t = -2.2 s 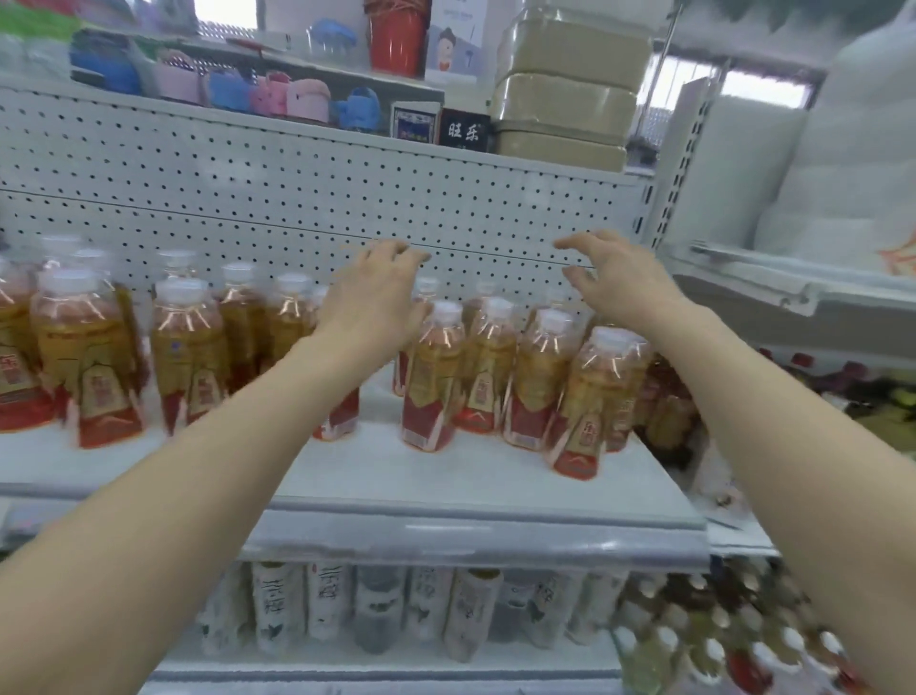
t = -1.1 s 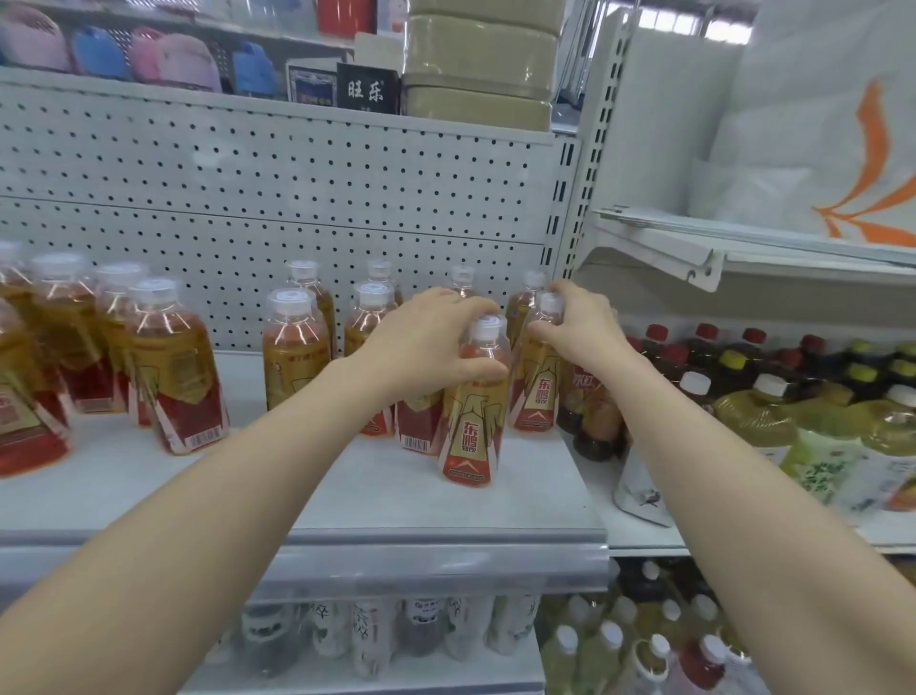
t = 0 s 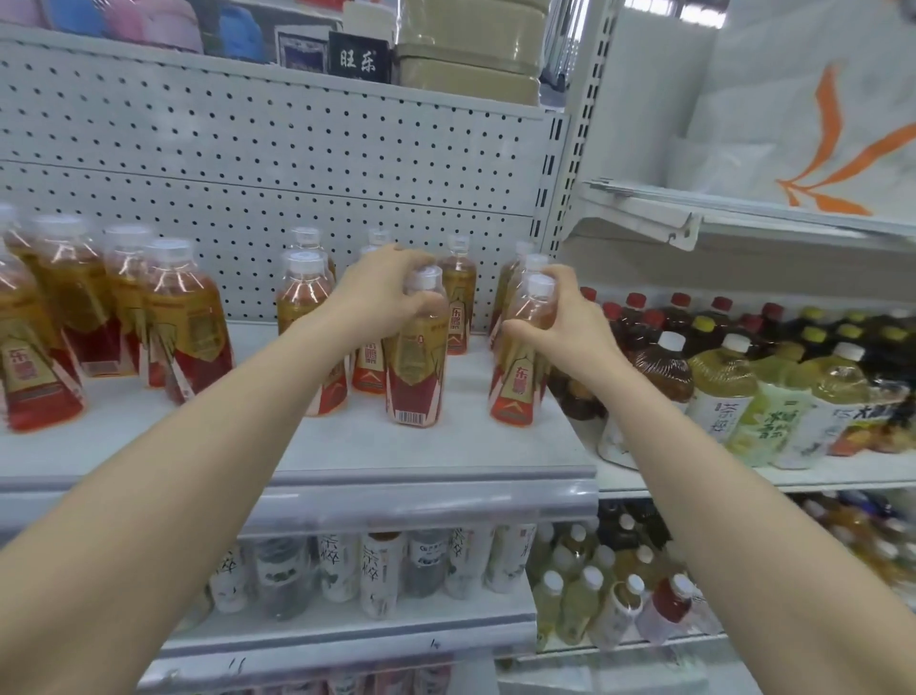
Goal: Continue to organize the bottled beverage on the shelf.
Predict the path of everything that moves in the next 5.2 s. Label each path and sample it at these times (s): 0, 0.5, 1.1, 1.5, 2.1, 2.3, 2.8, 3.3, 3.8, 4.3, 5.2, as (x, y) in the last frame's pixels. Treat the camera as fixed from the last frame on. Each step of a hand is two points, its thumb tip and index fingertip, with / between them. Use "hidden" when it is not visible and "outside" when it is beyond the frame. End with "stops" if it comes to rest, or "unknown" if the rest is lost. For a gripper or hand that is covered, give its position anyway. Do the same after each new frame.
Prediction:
amber drink bottle with gold and red label: (522, 353) (532, 351) (541, 343) (541, 343) (541, 343) (541, 343) (541, 343) (541, 343) (529, 354) (533, 352) (543, 360)
amber drink bottle with gold and red label: (417, 351) (408, 357) (402, 353) (443, 336) (441, 325) (438, 321) (440, 298) stops
amber drink bottle with gold and red label: (371, 337) (371, 337) (371, 337) (371, 337) (371, 337) (371, 337) (371, 322) (417, 346) (435, 350) (445, 351) (455, 355)
left hand: (449, 298)/(438, 254) (445, 303)/(440, 255) (341, 274)/(310, 202) (337, 312)/(290, 235) (340, 313)/(298, 241) (338, 314)/(295, 241) (335, 313)/(294, 241) (333, 314)/(296, 242) (328, 315)/(294, 239) (455, 388)/(426, 320) (469, 397)/(436, 343)
right hand: (506, 322)/(538, 269) (513, 328)/(548, 268) (399, 322)/(441, 282) (414, 332)/(469, 295) (433, 284)/(456, 245) (429, 280)/(459, 243) (349, 286)/(397, 241) (394, 318)/(441, 283) (454, 292)/(496, 268) (513, 323)/(546, 266) (527, 331)/(562, 273)

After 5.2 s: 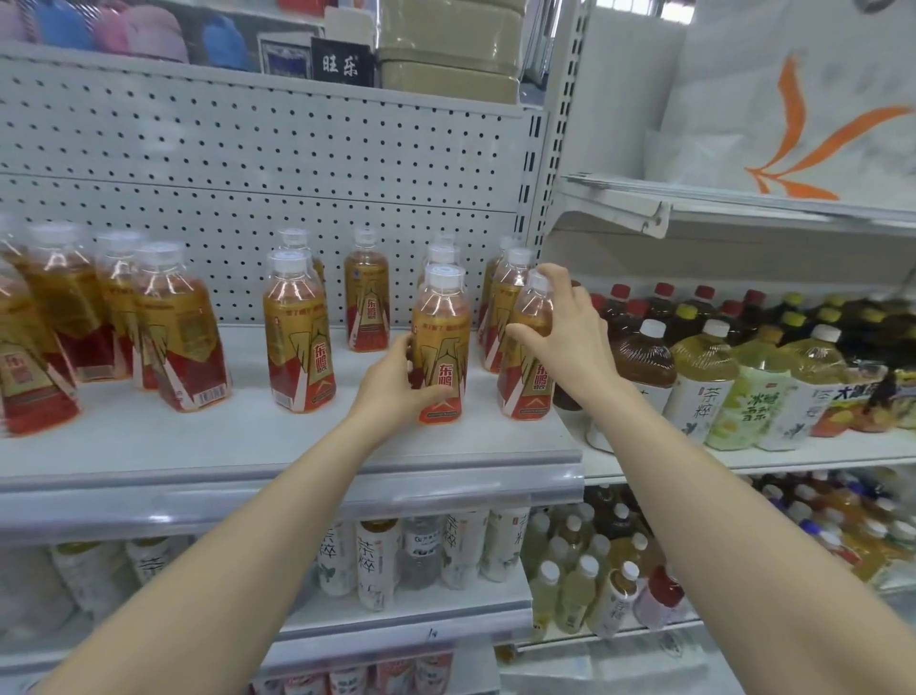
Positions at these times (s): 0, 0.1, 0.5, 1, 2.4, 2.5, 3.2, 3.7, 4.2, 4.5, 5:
amber drink bottle with gold and red label: (298, 332) (298, 332) (298, 332) (301, 332) (356, 328) (356, 326) (374, 323) (374, 323) (363, 317) (356, 317) (343, 305)
amber drink bottle with gold and red label: (296, 267) (296, 267) (296, 267) (296, 267) (291, 289) (295, 290) (308, 294) (307, 297) (303, 304) (301, 312) (275, 343)
left hand: (456, 387)/(423, 336) (454, 388)/(423, 340) (341, 344)/(327, 301) (329, 363)/(284, 327) (297, 321)/(263, 269) (299, 317)/(250, 266) (321, 313)/(288, 284) (320, 314)/(286, 283) (317, 322)/(289, 297) (315, 332)/(288, 301) (297, 368)/(275, 323)
right hand: (510, 321)/(542, 264) (508, 322)/(538, 267) (419, 281)/(441, 229) (409, 308)/(438, 264) (316, 288)/(368, 239) (319, 286)/(364, 238) (355, 228)/(361, 198) (344, 246)/(359, 226) (333, 280)/(360, 246) (332, 282)/(360, 244) (232, 271)/(258, 250)

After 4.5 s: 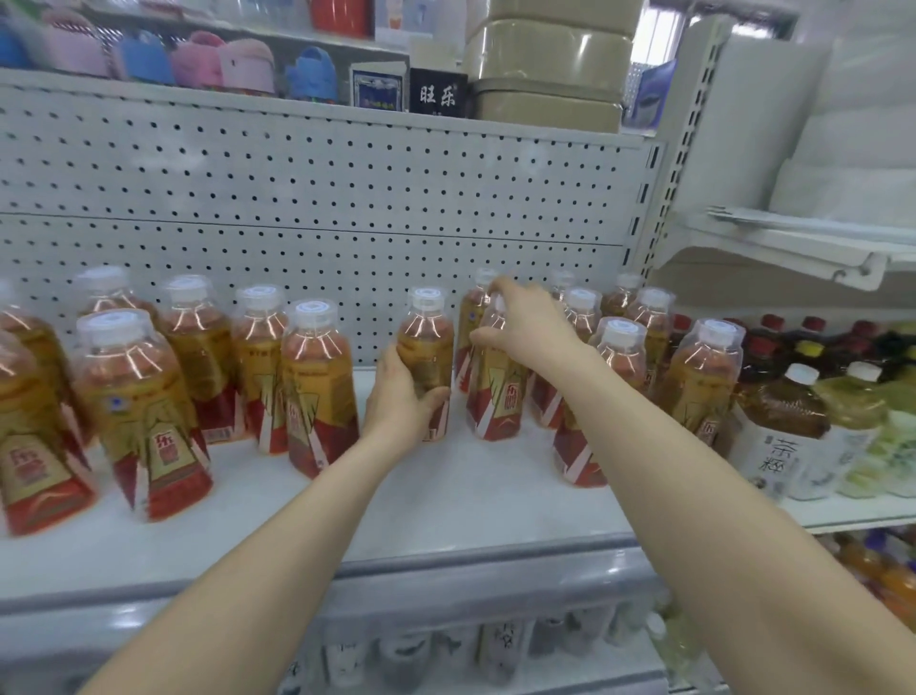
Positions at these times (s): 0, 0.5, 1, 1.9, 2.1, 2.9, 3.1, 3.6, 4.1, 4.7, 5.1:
amber drink bottle with gold and red label: (498, 371) (496, 362) (496, 362) (496, 362) (496, 362) (496, 362) (496, 362) (498, 344) (492, 343) stops
amber drink bottle with gold and red label: (425, 363) (432, 410) (433, 416) (499, 426) (503, 425) (516, 416) (514, 417) (514, 417) (514, 417) (519, 413) (523, 414)
left hand: (446, 386)/(412, 351) (457, 436)/(423, 383) (329, 428)/(253, 373) (341, 438)/(278, 385) (333, 439)/(271, 375) (540, 438)/(500, 393) (474, 361)/(451, 345) (495, 388)/(490, 346) (492, 382)/(484, 344) (540, 453)/(507, 373) (544, 444)/(512, 375)
right hand: (471, 333)/(493, 290) (406, 337)/(417, 308) (408, 361)/(443, 305) (485, 371)/(515, 323) (513, 324)/(537, 303) (590, 365)/(602, 319) (620, 291)/(619, 279) (579, 298)/(571, 277) (589, 277)/(586, 273) (587, 366)/(615, 316) (590, 370)/(620, 321)

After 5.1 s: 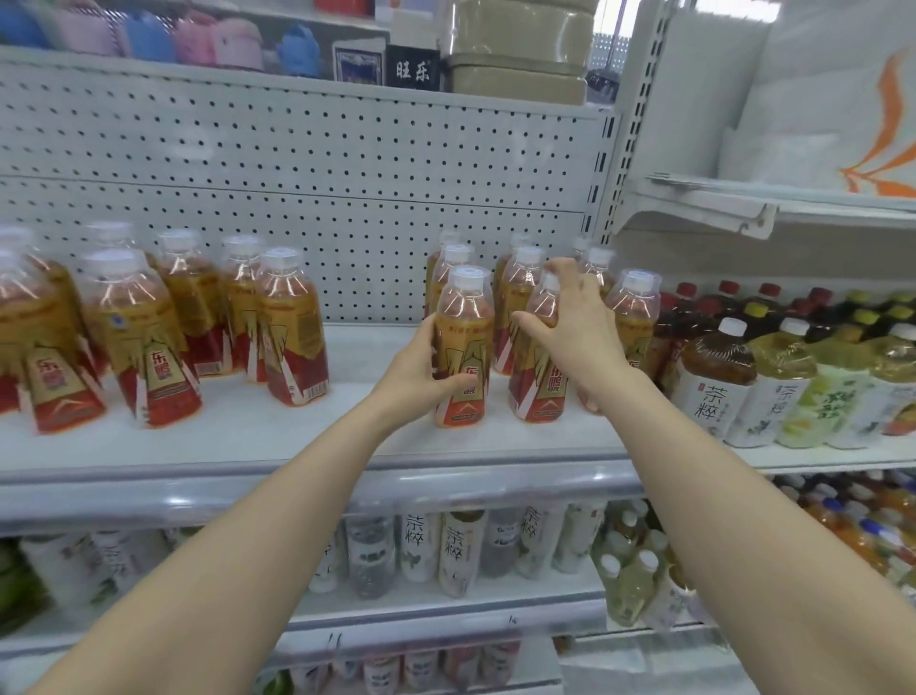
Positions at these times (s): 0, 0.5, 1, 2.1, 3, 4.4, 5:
amber drink bottle with gold and red label: (292, 328) (292, 328) (287, 329) (351, 299) (360, 295) (326, 274) (326, 274)
amber drink bottle with gold and red label: (245, 307) (245, 307) (245, 307) (245, 307) (245, 307) (344, 316) (359, 306)
amber drink bottle with gold and red label: (140, 340) (140, 340) (137, 336) (189, 330) (186, 330) (183, 335) (162, 334)
left hand: (478, 373)/(456, 316) (332, 351)/(332, 311) (171, 346)/(76, 282) (213, 343)/(159, 276) (214, 345)/(164, 281) (221, 348)/(176, 290) (109, 369)/(92, 320)
right hand: (520, 309)/(549, 269) (464, 211)/(470, 200) (245, 325)/(319, 276) (333, 272)/(358, 229) (344, 270)/(364, 227) (322, 280)/(349, 241) (190, 279)/(216, 248)

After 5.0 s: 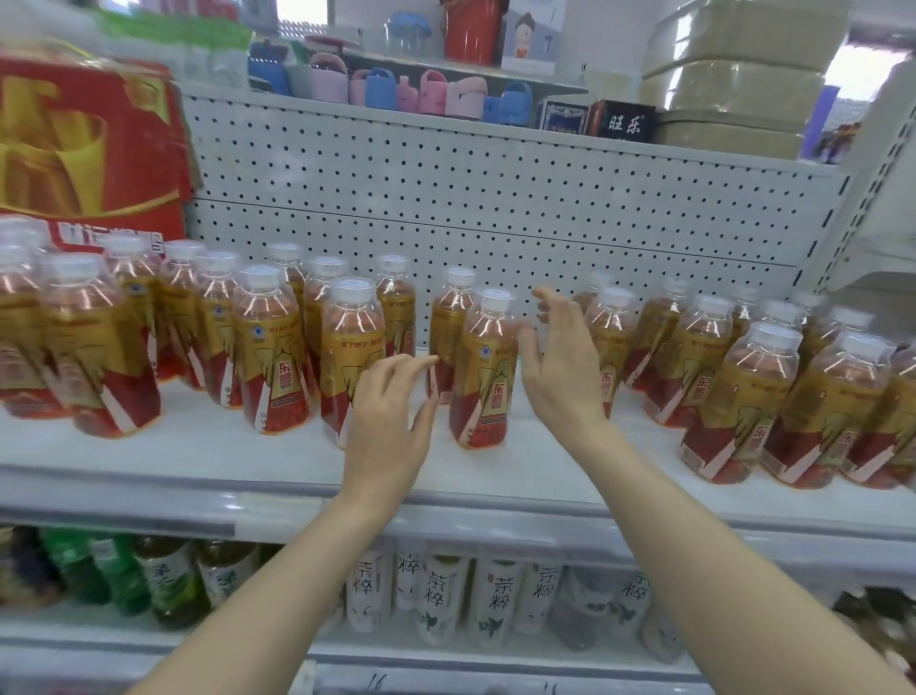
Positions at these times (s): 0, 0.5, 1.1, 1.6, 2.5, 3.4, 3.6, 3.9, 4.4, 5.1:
amber drink bottle with gold and red label: (485, 370) (511, 380) (626, 397) (625, 396) (638, 386) stops
amber drink bottle with gold and red label: (452, 330) (452, 330) (452, 330) (452, 330) (454, 336) (502, 333) (500, 332) (497, 330) (495, 326) (492, 322)
amber drink bottle with gold and red label: (352, 361) (354, 360) (434, 375) (434, 374) (399, 357) (409, 351) stops
left hand: (433, 398)/(429, 352) (385, 397)/(320, 348) (463, 414)/(412, 365) (458, 417)/(415, 365) (419, 394)/(384, 349) (430, 386)/(395, 344) (430, 386)/(396, 344) (430, 386)/(395, 344) (430, 389)/(396, 347) (420, 405)/(395, 356)
right hand: (521, 320)/(535, 292) (488, 354)/(545, 309) (608, 369)/(667, 313) (612, 368)/(662, 313) (434, 345)/(466, 297) (490, 312)/(537, 273) (493, 306)/(536, 259) (485, 314)/(507, 266) (480, 307)/(506, 264) (499, 291)/(508, 247)

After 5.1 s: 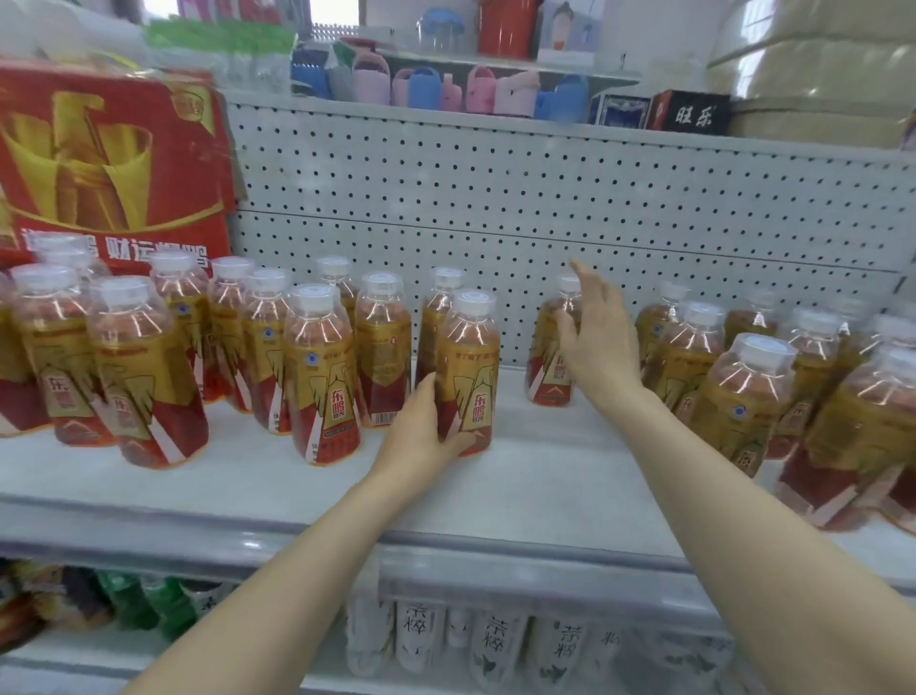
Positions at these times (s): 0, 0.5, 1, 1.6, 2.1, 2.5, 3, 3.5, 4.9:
amber drink bottle with gold and red label: (467, 374) (465, 378) (572, 389) (569, 375) (563, 373) (566, 375) (560, 379) (551, 385) (551, 385)
amber drink bottle with gold and red label: (441, 321) (441, 321) (444, 333) (482, 343) (471, 371) (471, 371) (471, 370) (465, 371) (585, 435)
amber drink bottle with gold and red label: (322, 374) (322, 374) (322, 374) (322, 374) (322, 374) (322, 374) (322, 374) (322, 374) (352, 390)
left hand: (480, 434)/(450, 378) (434, 432)/(414, 368) (473, 388)/(414, 336) (501, 372)/(460, 354) (485, 403)/(447, 369) (485, 405)/(447, 371) (484, 406)/(448, 368) (451, 422)/(435, 357) (369, 428)/(319, 367)
right hand: (566, 307)/(576, 258) (454, 362)/(493, 291) (560, 371)/(602, 304) (556, 359)/(596, 294) (547, 359)/(604, 291) (555, 350)/(600, 295) (551, 354)/(591, 300) (499, 331)/(526, 282) (563, 415)/(622, 339)

